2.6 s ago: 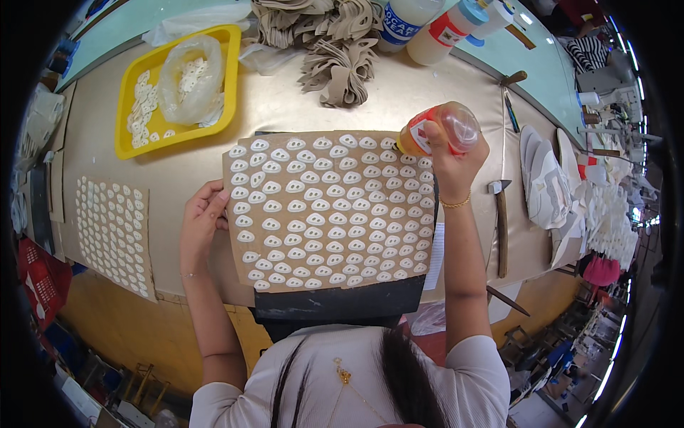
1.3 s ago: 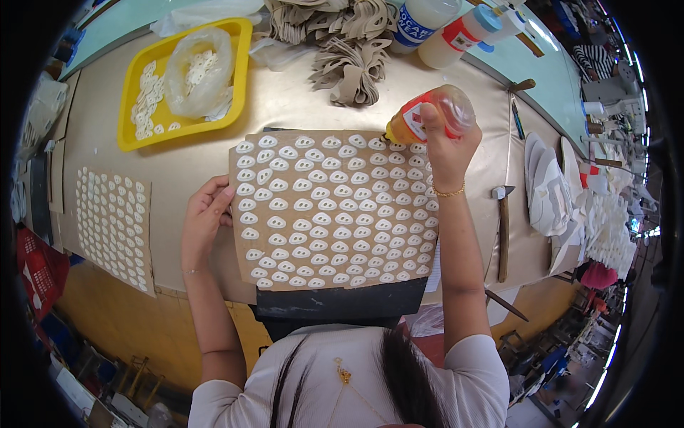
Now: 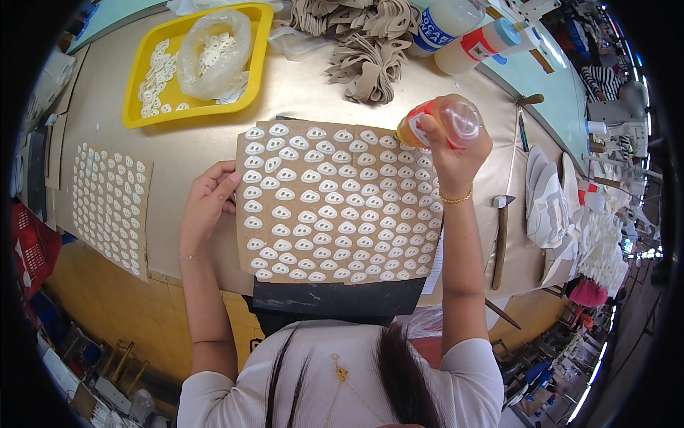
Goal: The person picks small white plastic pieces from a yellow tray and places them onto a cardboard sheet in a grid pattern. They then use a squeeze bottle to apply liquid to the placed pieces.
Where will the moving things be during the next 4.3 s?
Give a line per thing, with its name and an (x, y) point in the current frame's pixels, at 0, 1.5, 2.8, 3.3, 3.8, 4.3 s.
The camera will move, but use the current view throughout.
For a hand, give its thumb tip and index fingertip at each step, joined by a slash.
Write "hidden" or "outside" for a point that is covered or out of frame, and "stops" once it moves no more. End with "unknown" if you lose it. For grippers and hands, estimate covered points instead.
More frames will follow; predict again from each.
squeeze bottle with yellow cap and red label: (438, 123) (409, 123) (418, 94) (373, 63) (315, 71) (326, 90)
right hand: (416, 117)/(439, 107) (383, 123)/(408, 104) (458, 74)/(428, 74) (375, 59)/(387, 43) (291, 68)/(310, 53) (305, 89)/(327, 71)

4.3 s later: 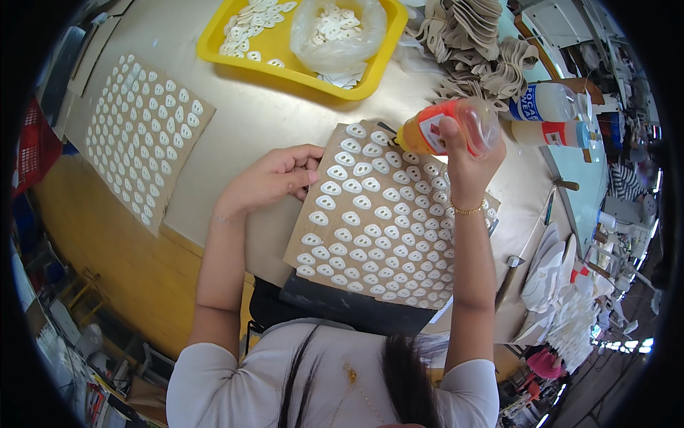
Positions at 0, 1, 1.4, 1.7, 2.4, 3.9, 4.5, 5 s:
squeeze bottle with yellow cap and red label: (448, 127) (439, 119) (417, 103) (425, 116) (408, 109) (403, 130) (471, 102) (430, 134)
right hand: (435, 118)/(451, 109) (424, 110)/(445, 99) (409, 87)/(424, 81) (412, 104)/(431, 95) (377, 106)/(408, 88) (372, 127)/(405, 108) (527, 105)/(480, 80) (414, 126)/(439, 106)

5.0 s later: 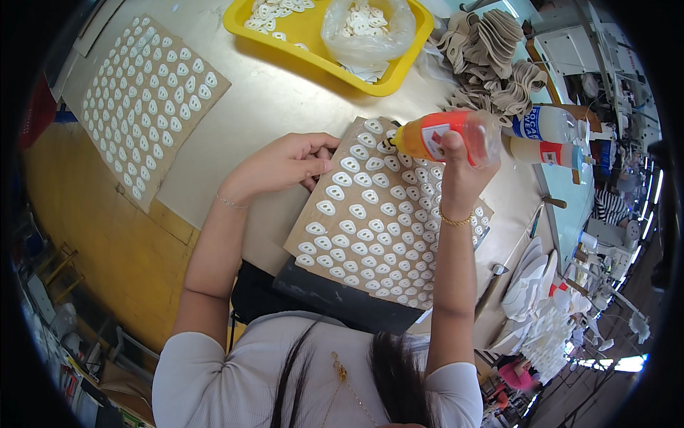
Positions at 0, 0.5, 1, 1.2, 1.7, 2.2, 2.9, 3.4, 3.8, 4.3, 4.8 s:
squeeze bottle with yellow cap and red label: (447, 138) (447, 135) (448, 157) (437, 155) (479, 157) (466, 148) (461, 175) (509, 166) (525, 187) (477, 172) (480, 193)
right hand: (435, 128)/(457, 114) (429, 126)/(449, 118) (431, 151)/(455, 137) (421, 151)/(448, 133) (502, 153)/(496, 140) (454, 137)/(467, 130) (442, 170)/(466, 157) (547, 176)/(526, 149) (551, 191)/(530, 168) (471, 162)/(482, 154) (474, 186)/(486, 180)

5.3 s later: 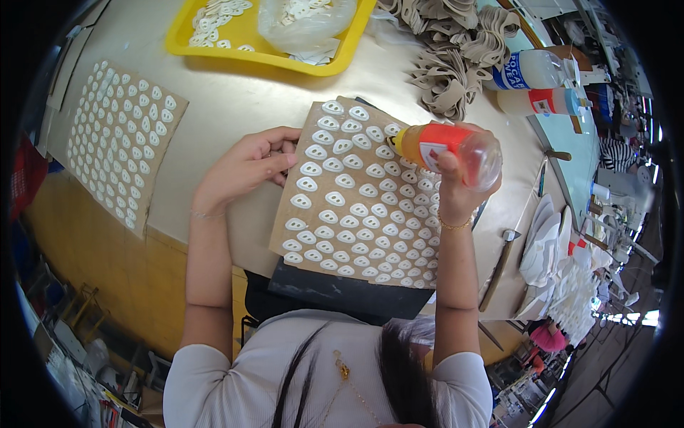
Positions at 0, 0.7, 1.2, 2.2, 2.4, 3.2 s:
squeeze bottle with yellow cap and red label: (449, 151) (405, 119) (394, 138) (392, 115) (381, 109) (387, 126)
right hand: (434, 150)/(461, 132) (388, 113)/(408, 96) (358, 144)/(391, 115) (372, 110)/(396, 93) (355, 105)/(384, 86) (356, 130)/(388, 103)

